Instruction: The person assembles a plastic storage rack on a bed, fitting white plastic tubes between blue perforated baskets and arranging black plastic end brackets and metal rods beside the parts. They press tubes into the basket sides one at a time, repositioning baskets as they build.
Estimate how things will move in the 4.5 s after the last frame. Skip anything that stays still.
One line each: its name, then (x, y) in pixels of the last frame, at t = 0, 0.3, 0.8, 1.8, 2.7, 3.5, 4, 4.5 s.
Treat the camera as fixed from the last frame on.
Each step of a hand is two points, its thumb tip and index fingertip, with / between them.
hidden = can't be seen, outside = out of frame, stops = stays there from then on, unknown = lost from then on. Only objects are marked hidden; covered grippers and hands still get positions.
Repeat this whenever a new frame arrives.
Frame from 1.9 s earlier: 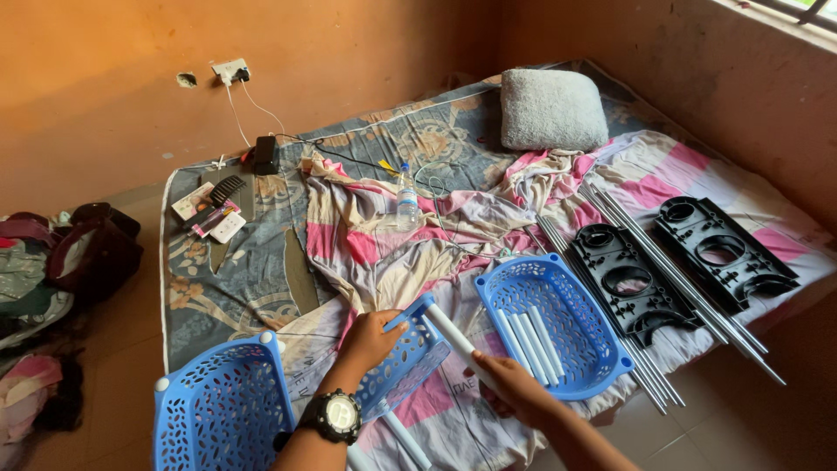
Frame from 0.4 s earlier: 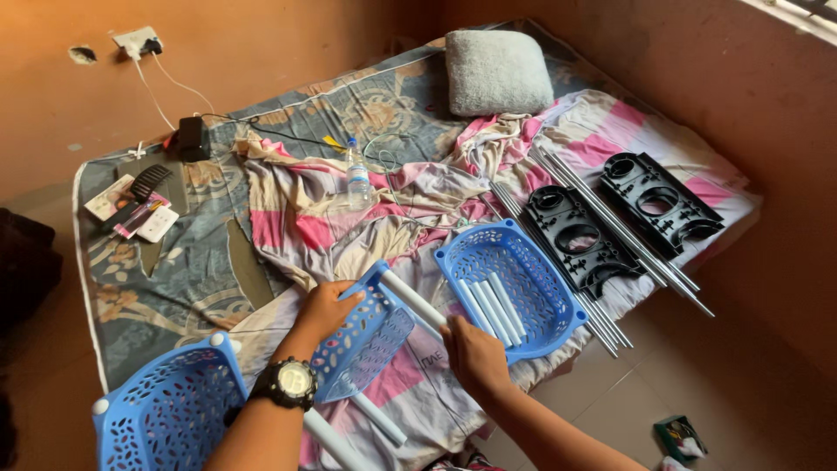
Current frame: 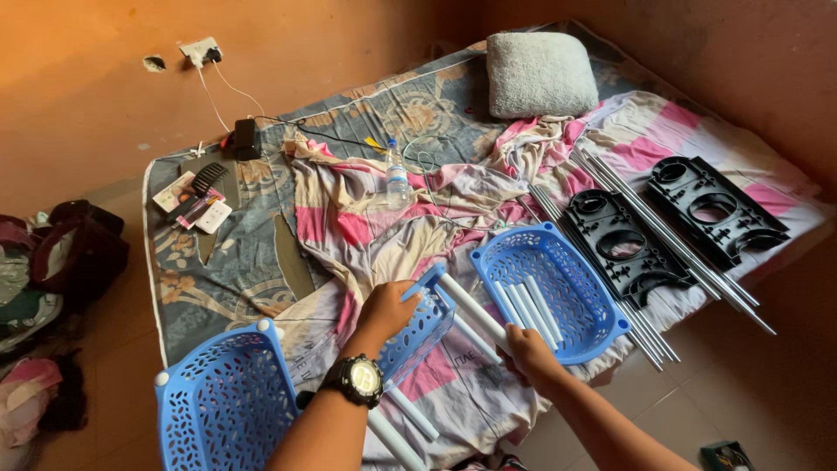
blue perforated basket with legs: (411, 334) (415, 340) (403, 337) (368, 338) (344, 360) (335, 355) (339, 351) (346, 353)
white plastic tube: (476, 311) (490, 324) (499, 338) hidden hidden hidden hidden hidden
left hand: (420, 297)/(420, 293) (436, 311)/(433, 298) (425, 344)/(423, 324) (351, 361)/(320, 339) (314, 418)/(306, 420) (413, 335)/(371, 313) (403, 344)/(383, 336) (408, 370)/(373, 351)
right hand: (507, 324)/(499, 352) (517, 340)/(505, 362) (596, 347)/(585, 350) (580, 366)/(572, 367) (548, 361)/(544, 365) (592, 409)/(585, 409) (575, 333)/(574, 331) (552, 348)/(540, 329)

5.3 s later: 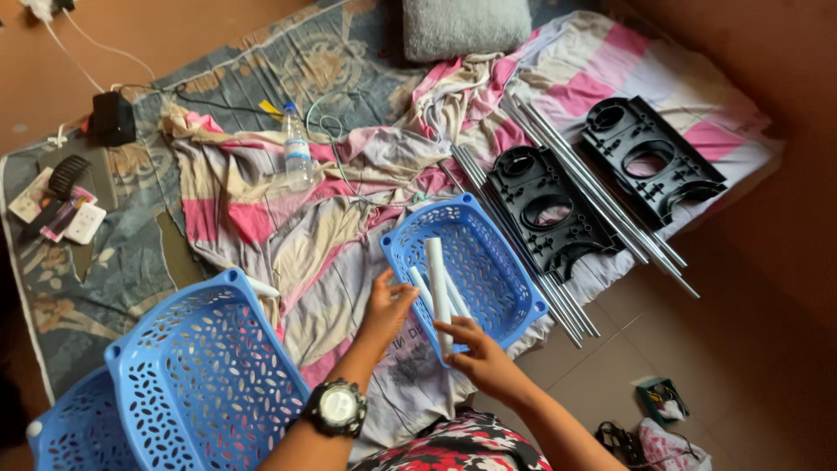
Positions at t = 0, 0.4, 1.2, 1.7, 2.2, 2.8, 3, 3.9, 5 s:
white plastic tube: (439, 290) (396, 316) (246, 433) (248, 440) (251, 448) stops
white plastic tube: (456, 298) (456, 298) (456, 298) (456, 298) (456, 298) (454, 297) (456, 297) (459, 282) (247, 415)
left hand: (419, 284)/(400, 264) (396, 294)/(397, 272) (275, 418)/(274, 398) (297, 335)/(262, 311) (295, 351)/(260, 313) (295, 359)/(260, 318) (293, 357)/(260, 316) (379, 315)/(359, 292) (268, 412)/(268, 381)
right hand: (446, 359)/(430, 322) (431, 392)/(417, 356) (467, 386)/(462, 372) (487, 400)/(479, 387) (516, 372)/(510, 364) (452, 335)/(448, 307) (457, 342)/(449, 318) (451, 342)/(448, 312) (434, 460)/(434, 435)

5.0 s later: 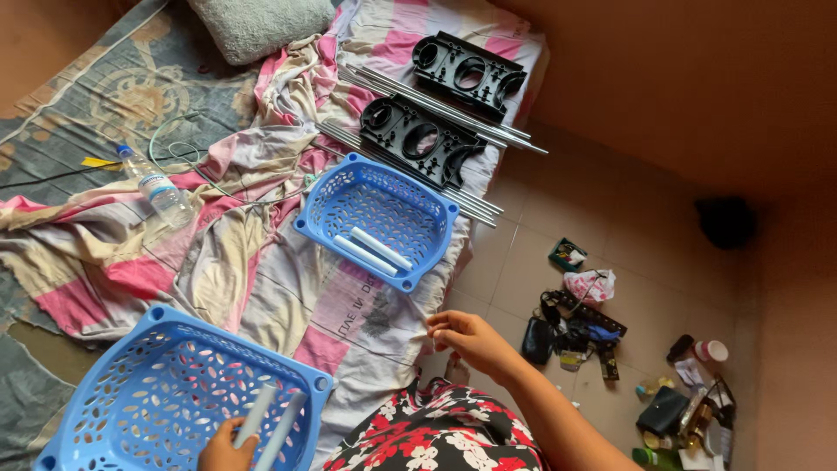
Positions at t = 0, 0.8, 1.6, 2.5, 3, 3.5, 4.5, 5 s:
white plastic tube: (382, 249) (382, 249) (382, 249) (398, 205) (336, 242) (248, 299) hidden hidden
left hand: (268, 421)/(251, 399) (265, 345)/(204, 328) (262, 352)/(211, 333) (267, 354)/(213, 334) (269, 320)/(209, 313) (268, 309)/(249, 294) (251, 343)/(214, 332) (269, 341)/(212, 327)
right hand: (436, 336)/(427, 325) (444, 313)/(432, 309) (399, 265)/(389, 255) (397, 243)/(385, 221) (365, 290)/(344, 273) (362, 342)/(346, 331) (435, 296)/(423, 294) (464, 278)/(454, 279)

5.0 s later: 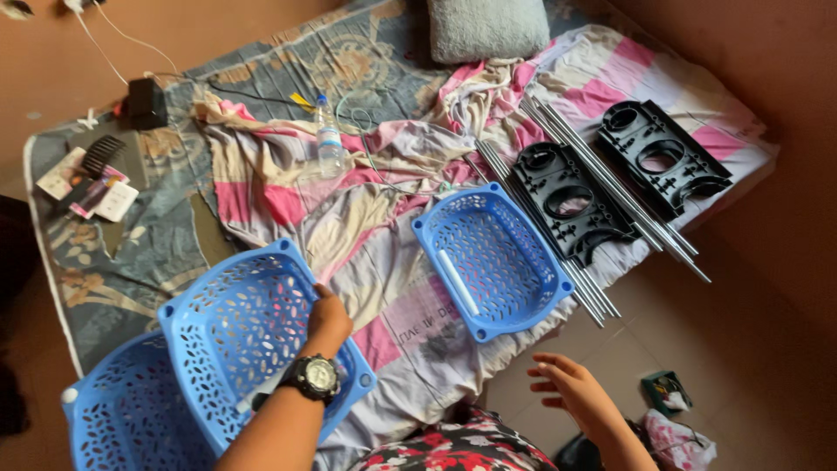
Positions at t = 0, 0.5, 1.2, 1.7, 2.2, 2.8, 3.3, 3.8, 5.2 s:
white plastic tube: (458, 283) (458, 283) (466, 279) (509, 272) (431, 260) (300, 307) (288, 347) (269, 362) (269, 362)
left hand: (343, 315)/(308, 278) (335, 331)/(302, 289) (332, 341)/(298, 297) (332, 330)/(296, 294) (435, 269)/(411, 252) (286, 324)/(292, 302) (276, 355)/(282, 334) (329, 300)/(314, 276) (370, 360)/(342, 355)
right hand: (545, 366)/(533, 359) (497, 315)/(495, 310) (477, 320)/(474, 302) (509, 294)/(498, 288) (459, 317)/(440, 307) (515, 380)/(497, 361) (517, 363)/(498, 346) (523, 365)/(506, 354) (522, 292)/(521, 303)

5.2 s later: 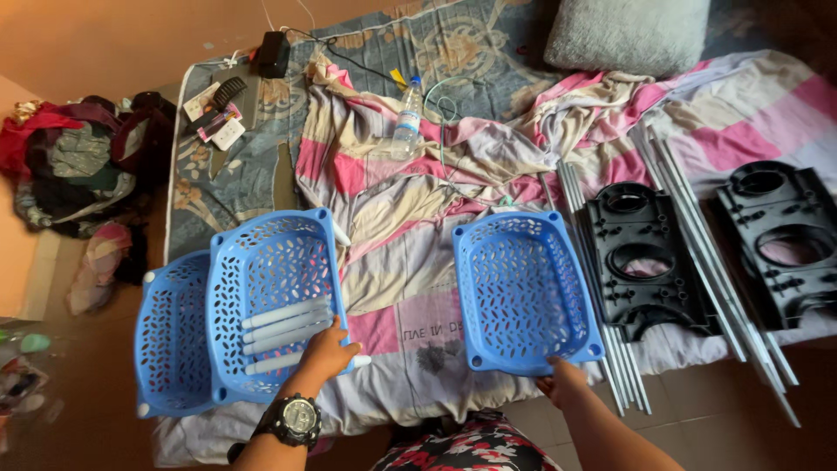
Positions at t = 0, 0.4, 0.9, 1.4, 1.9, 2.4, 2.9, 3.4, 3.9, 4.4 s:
blue perforated basket: (526, 290) (523, 275) (440, 316) (424, 253) (443, 268) (448, 288) (422, 287) (388, 297) (404, 289) (407, 287)
left hand: (366, 343)/(348, 328) (480, 305)/(461, 268) (436, 264)/(445, 258) (287, 222)/(322, 228) (315, 211)/(348, 225) (386, 246)/(397, 240) (422, 269)/(423, 262) (365, 287)/(355, 285) (397, 311)/(390, 297) (401, 317)/(396, 292)
right hand: (543, 338)/(540, 348) (544, 291)/(556, 299) (491, 304)/(485, 291) (597, 309)/(586, 290) (586, 320)/(573, 306) (543, 351)/(558, 350) (440, 325)/(453, 284) (383, 321)/(377, 304) (286, 338)/(280, 323) (319, 391)/(311, 370)

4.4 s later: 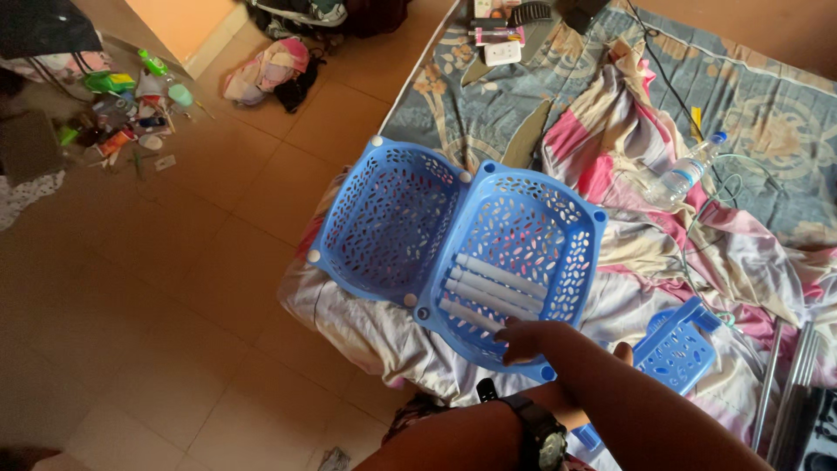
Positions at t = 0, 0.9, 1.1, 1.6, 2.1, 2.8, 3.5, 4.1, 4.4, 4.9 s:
blue perforated basket: (660, 360) (691, 401) (701, 417) (687, 440) (685, 414) (683, 401) (664, 393) (662, 398) (660, 388) (666, 393)
white plastic tube: (479, 319) outside outside outside outside (781, 458) (752, 445) (682, 436) (723, 443) (683, 415)
left hand: (645, 386)/(642, 354) (704, 402)/(695, 370) (762, 420)/(768, 380) (732, 421)/(793, 395) (750, 379)/(786, 349) (743, 355)/(773, 324) (733, 359)/(775, 330) (715, 368)/(760, 350) (717, 355)/(760, 340) (738, 358)/(769, 340)
right hand: (494, 373)/(479, 341) outside outside outside (775, 468)/(764, 462) (769, 445)/(780, 438) outside outside outside (727, 453)/(695, 470)

